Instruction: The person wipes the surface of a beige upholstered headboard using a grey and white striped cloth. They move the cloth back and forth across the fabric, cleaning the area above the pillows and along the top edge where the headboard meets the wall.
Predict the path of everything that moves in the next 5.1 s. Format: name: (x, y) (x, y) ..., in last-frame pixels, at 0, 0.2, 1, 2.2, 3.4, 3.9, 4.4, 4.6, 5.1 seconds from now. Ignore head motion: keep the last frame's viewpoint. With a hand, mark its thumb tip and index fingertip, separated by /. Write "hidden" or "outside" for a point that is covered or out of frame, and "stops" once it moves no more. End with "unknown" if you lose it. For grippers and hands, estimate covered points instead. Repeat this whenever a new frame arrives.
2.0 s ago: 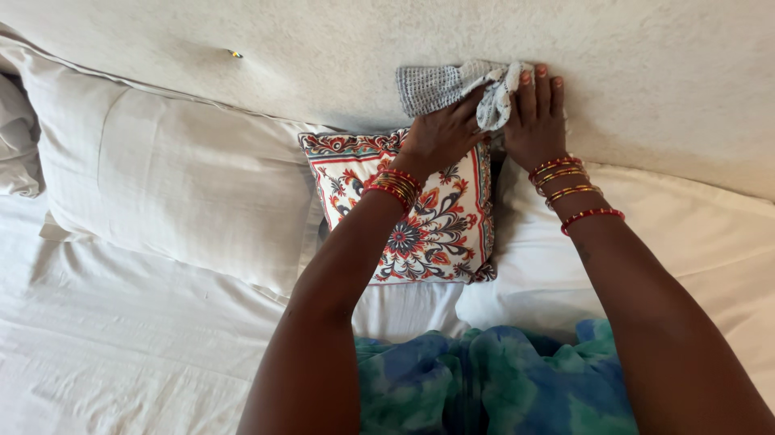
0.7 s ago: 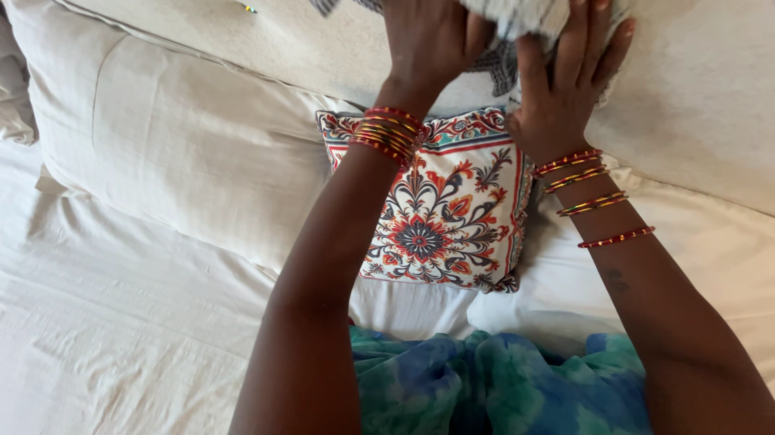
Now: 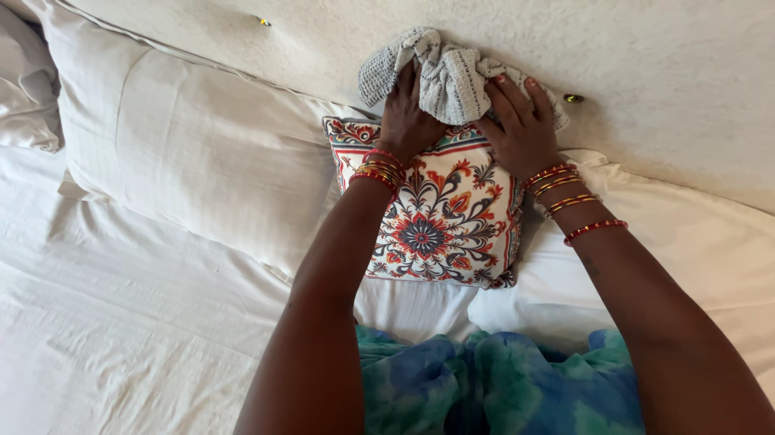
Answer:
grey and white striped cloth: (448, 80) (448, 77) (453, 53) (417, 59) (383, 54) (382, 45) outside outside outside
left hand: (457, 114)/(441, 64) (453, 109)/(443, 61) (454, 46)/(429, 22) (425, 87)/(413, 42) (413, 65)/(385, 22) (405, 65)/(382, 19) outside outside outside
right hand: (477, 125)/(479, 114) (482, 125)/(476, 112) (472, 114)/(463, 87) (464, 120)/(448, 101) (438, 130)/(418, 106) (435, 124)/(420, 103) (461, 84)/(459, 27) (479, 72)/outside (484, 67)/outside

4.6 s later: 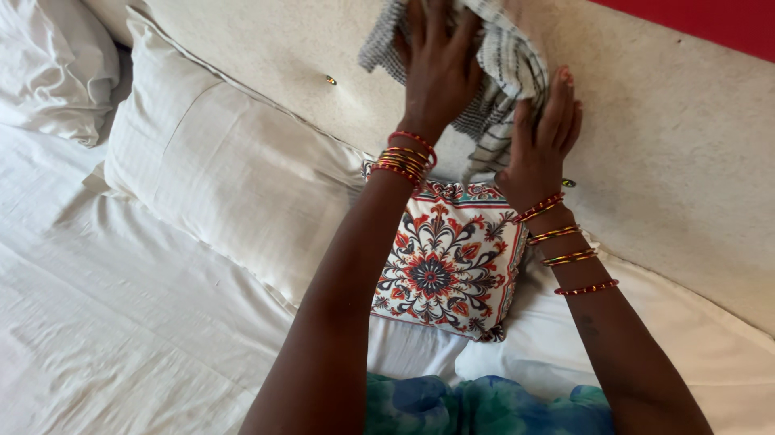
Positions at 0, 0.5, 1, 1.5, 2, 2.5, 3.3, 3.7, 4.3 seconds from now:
grey and white striped cloth: (487, 66) (511, 66) (632, 100) (604, 94) (544, 59) (452, 38) (363, 56) (370, 52) (472, 55)
left hand: (473, 55)/(471, 15) (497, 64)/(495, 15) (619, 114)/(628, 96) (565, 115)/(607, 62) (530, 84)/(534, 44) (458, 41)/outside (350, 70)/(363, 56) (358, 76)/(375, 64) (387, 42)/(416, 7)
right hand: (498, 151)/(522, 99) (506, 146)/(560, 83) (571, 188)/(657, 121) (527, 193)/(584, 123) (468, 115)/(490, 62) (452, 124)/(429, 87) (432, 157)/(397, 113) (435, 139)/(449, 71) (542, 94)/(595, 23)

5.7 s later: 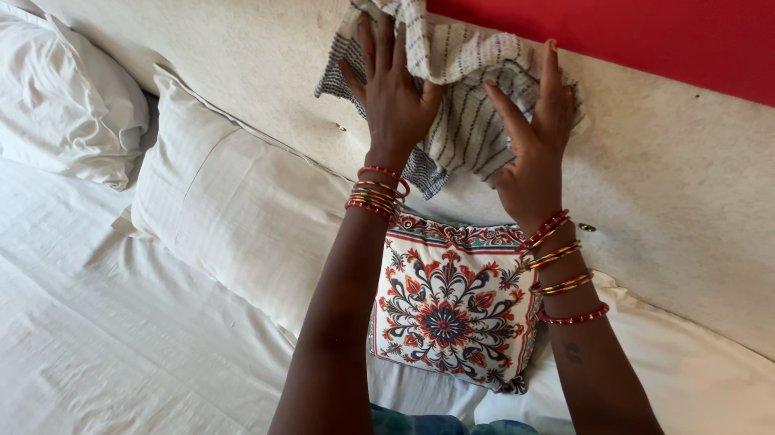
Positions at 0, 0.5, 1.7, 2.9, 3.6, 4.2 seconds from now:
grey and white striped cloth: (458, 97) (413, 77) (416, 97) (383, 91) (341, 122) (365, 149)
left hand: (434, 71)/(398, 18) (388, 55)/(339, 24) (411, 92)/(420, 84) (387, 61)/(350, 58) (355, 109)/(351, 107) (378, 133)/(384, 139)
right hand: (483, 151)/(486, 83) (478, 163)/(436, 110) (453, 150)/(442, 120) (475, 155)/(437, 110) (470, 156)/(440, 123) (471, 151)/(433, 112)

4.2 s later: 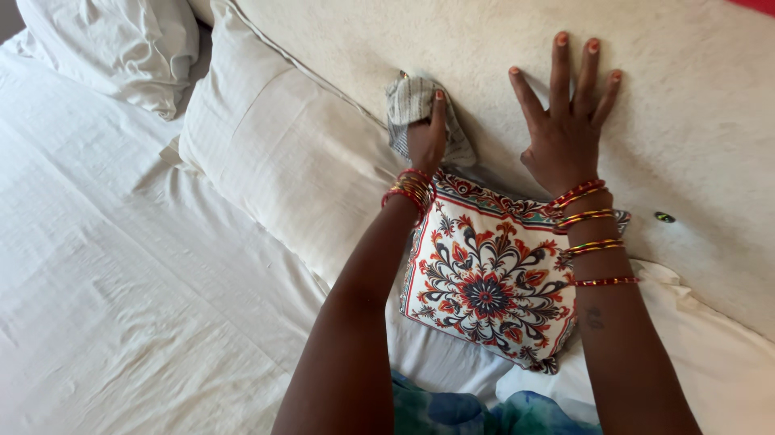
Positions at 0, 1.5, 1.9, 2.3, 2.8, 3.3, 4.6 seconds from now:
grey and white striped cloth: (421, 115) (409, 116) (430, 122) (449, 112) (517, 62) (570, 28) outside
left hand: (439, 98)/(441, 107) (409, 89)/(402, 91) (438, 101)/(431, 103) (470, 96)/(462, 98) (486, 49)/(497, 29) (528, 60)/(529, 12) outside
right hand: (547, 124)/(515, 76) (506, 159)/(470, 123) (508, 163)/(476, 128) (521, 167)/(500, 143) (569, 158)/(564, 112) (623, 193)/(617, 151) (737, 253)/(731, 217)

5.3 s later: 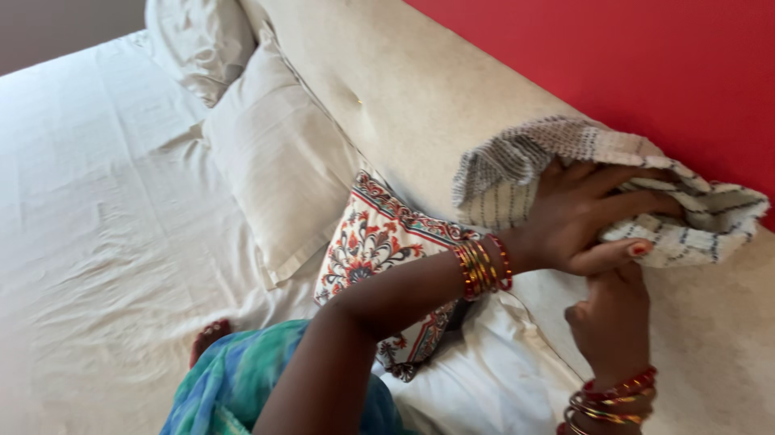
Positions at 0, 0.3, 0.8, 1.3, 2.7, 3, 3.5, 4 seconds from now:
grey and white striped cloth: (593, 181) (595, 182) (596, 194) (440, 126) (320, 108) (295, 70) (294, 135) (271, 118)
left hand: (646, 248)/(663, 210) (659, 249)/(676, 209) (640, 265)/(689, 243) (449, 117)/(465, 100) (315, 92)/(323, 88) (290, 72)/(295, 61) (289, 136)/(292, 119) (269, 116)/(270, 108)
right hand: (583, 300)/(586, 256) (593, 314)/(601, 262) (579, 341)/(558, 269) (498, 304)/(478, 250) (413, 74)/(395, 34) (410, 86)/(398, 42) (412, 94)/(394, 53) (416, 109)/(395, 66)

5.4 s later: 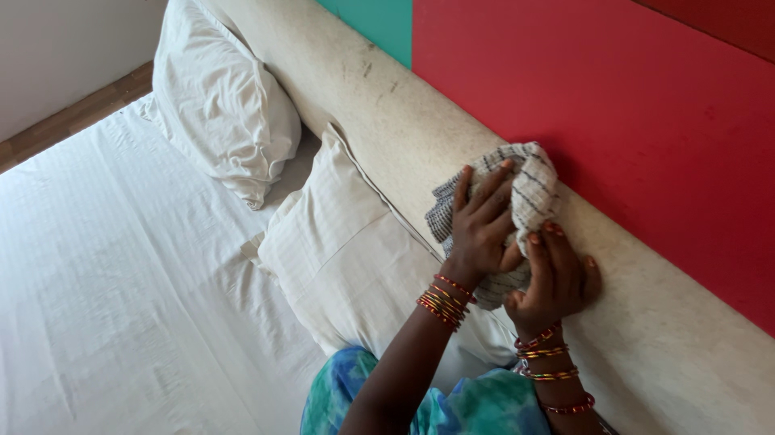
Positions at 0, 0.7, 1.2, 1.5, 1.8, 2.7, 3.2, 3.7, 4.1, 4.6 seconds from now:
grey and white striped cloth: (506, 211) (508, 216) (509, 219) (512, 217) (516, 226) (526, 269) (454, 169) (421, 215) (466, 268) (475, 274)
left hand: (527, 228)/(531, 189) (531, 226)/(530, 187) (526, 224)/(530, 183) (529, 224)/(532, 182) (525, 222)/(522, 180) (536, 260)/(541, 238) (441, 138)/(443, 125) (408, 193)/(391, 176) (487, 267)/(464, 254) (512, 281)/(501, 267)
right hand: (514, 291)/(533, 234) (626, 396)/(571, 261) (645, 317)/(584, 166) (614, 268)/(555, 202) (600, 269)/(539, 211) (590, 279)/(516, 228) (565, 261)/(523, 194) (537, 242)/(502, 190) (543, 242)/(501, 194) (534, 242)/(487, 200)

